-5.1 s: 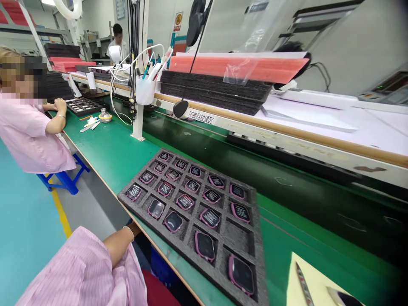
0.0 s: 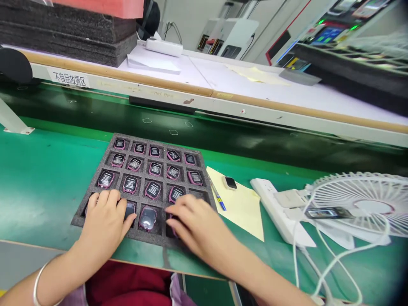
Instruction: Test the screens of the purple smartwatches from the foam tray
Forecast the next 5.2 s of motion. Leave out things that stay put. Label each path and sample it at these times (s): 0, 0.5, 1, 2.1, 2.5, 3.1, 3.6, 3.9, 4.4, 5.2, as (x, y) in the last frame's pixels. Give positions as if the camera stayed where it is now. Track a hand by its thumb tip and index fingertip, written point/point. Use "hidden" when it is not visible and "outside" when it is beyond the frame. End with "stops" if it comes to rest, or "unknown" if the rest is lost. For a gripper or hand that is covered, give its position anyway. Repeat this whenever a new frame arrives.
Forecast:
purple smartwatch: (128, 211) (130, 221) (119, 160) (144, 131) (144, 130) (147, 130) stops
purple smartwatch: (149, 218) (148, 219) (147, 207) (171, 134) (175, 134) (179, 133) (179, 136) (179, 137) stops
left hand: (129, 210)/(125, 206) (127, 215)/(131, 211) (133, 151)/(127, 148) (153, 138)/(151, 121) (154, 135)/(153, 118) (159, 138)/(156, 117) (159, 138)/(155, 117) (159, 138)/(156, 117) (160, 139)/(156, 119) (162, 138)/(158, 120)
right hand: (170, 216)/(169, 211) (147, 225)/(144, 214) (146, 210)/(138, 201) (174, 138)/(162, 126) (181, 137)/(166, 124) (186, 138)/(171, 122) (187, 141)/(170, 124) (187, 140)/(170, 124) (181, 143)/(166, 127) (182, 142)/(168, 126)

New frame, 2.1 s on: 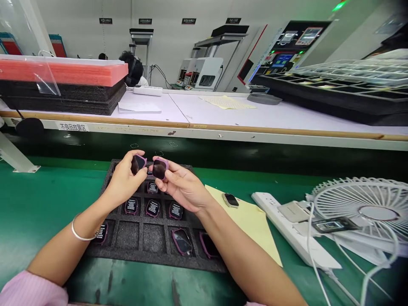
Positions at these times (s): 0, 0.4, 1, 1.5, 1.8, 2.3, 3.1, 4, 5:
purple smartwatch: (138, 164) (139, 164) (142, 165) (142, 166) (141, 166) (141, 167) (142, 168) (150, 166) (153, 169)
purple smartwatch: (159, 168) (162, 169) (166, 170) (166, 173) (166, 174) (163, 175) (163, 174) (169, 166) (172, 169)
left hand: (146, 170)/(144, 154) (147, 168)/(145, 153) (150, 171)/(147, 152) (150, 171)/(146, 153) (150, 172)/(147, 153) (151, 172)/(147, 154) (153, 172)/(149, 155) (145, 158)/(147, 150) (152, 173)/(150, 158)
right hand: (162, 172)/(153, 159) (166, 171)/(156, 158) (170, 173)/(158, 158) (170, 176)/(157, 160) (170, 175)/(157, 160) (167, 177)/(155, 162) (167, 176)/(156, 161) (169, 165)/(165, 155) (168, 170)/(165, 157)

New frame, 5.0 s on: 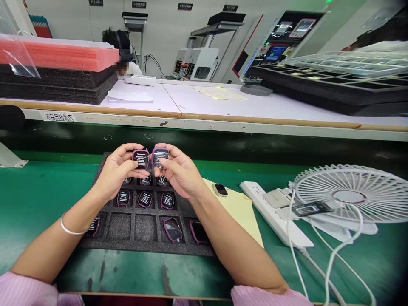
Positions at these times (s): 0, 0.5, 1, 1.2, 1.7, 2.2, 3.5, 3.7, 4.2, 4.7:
purple smartwatch: (141, 159) (140, 160) (141, 160) (142, 160) (143, 161) (142, 160) (85, 152) (119, 149) (136, 154) (137, 156)
purple smartwatch: (161, 158) (159, 159) (160, 159) (160, 159) (161, 159) (160, 159) (223, 206) (170, 155) (161, 157) (161, 159)
left hand: (142, 164)/(141, 149) (144, 164)/(141, 150) (143, 164)/(141, 151) (140, 156)/(141, 151) (143, 165)/(143, 153) (145, 162)/(142, 152) (116, 172)/(98, 127) (136, 164)/(122, 133) (138, 156)/(136, 140) (133, 153)/(137, 143)
right hand: (158, 160)/(156, 148) (156, 165)/(155, 148) (157, 163)/(155, 149) (160, 155)/(155, 149) (155, 160)/(156, 150) (156, 163)/(155, 149) (212, 209)/(191, 155) (175, 166)/(165, 142) (164, 162)/(157, 146) (164, 155)/(156, 147)

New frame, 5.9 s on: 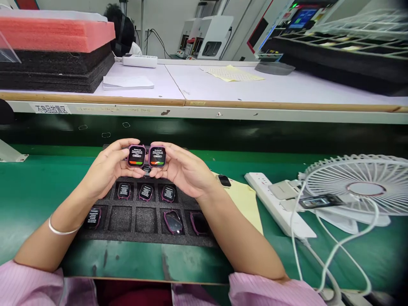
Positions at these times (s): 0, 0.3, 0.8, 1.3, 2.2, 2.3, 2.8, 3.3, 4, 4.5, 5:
purple smartwatch: (136, 156) (137, 155) (134, 154) (133, 154) (139, 157) (139, 156) (136, 151) outside hidden (126, 129) (131, 153)
purple smartwatch: (157, 156) (155, 154) (152, 154) (152, 155) (156, 157) (156, 155) (154, 152) outside hidden (148, 131) (147, 154)
left hand: (135, 151)/(138, 144) (139, 161)/(137, 144) (140, 165)/(135, 145) (144, 162)/(135, 146) (141, 158)/(138, 147) (141, 158)/(139, 147) (135, 153)/(136, 139) outside unknown
right hand: (160, 150)/(152, 147) (156, 162)/(151, 145) (155, 167)/(149, 145) (150, 164)/(148, 147) (150, 156)/(150, 148) (150, 158)/(151, 148) (159, 149)/(151, 140) outside unknown

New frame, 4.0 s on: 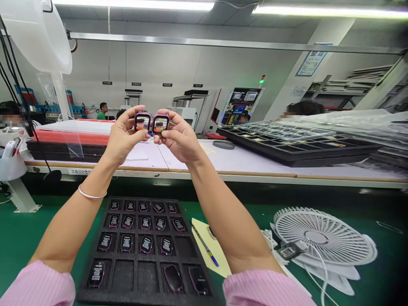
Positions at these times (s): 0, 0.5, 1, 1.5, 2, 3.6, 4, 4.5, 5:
purple smartwatch: (143, 123) (137, 188) (137, 204) (139, 208) (137, 208) (129, 199) (138, 212) (124, 271) (127, 265)
purple smartwatch: (160, 125) (151, 190) (149, 205) (150, 209) (149, 209) (161, 199) (153, 210) (151, 271) (149, 271)
left hand: (151, 132)/(144, 108) (144, 197)/(139, 177) (144, 206)/(139, 195) (144, 208)/(140, 200) (142, 207)/(138, 200) (131, 196)/(132, 192) (145, 219)/(141, 205) (121, 274)/(126, 259) (133, 300)/(141, 292)
right hand: (159, 133)/(157, 114) (150, 199)/(149, 181) (149, 207)/(147, 198) (148, 207)/(148, 202) (150, 215)/(147, 201) (165, 195)/(161, 193) (151, 209)/(150, 204) (147, 284)/(142, 257) (359, 244)/outside

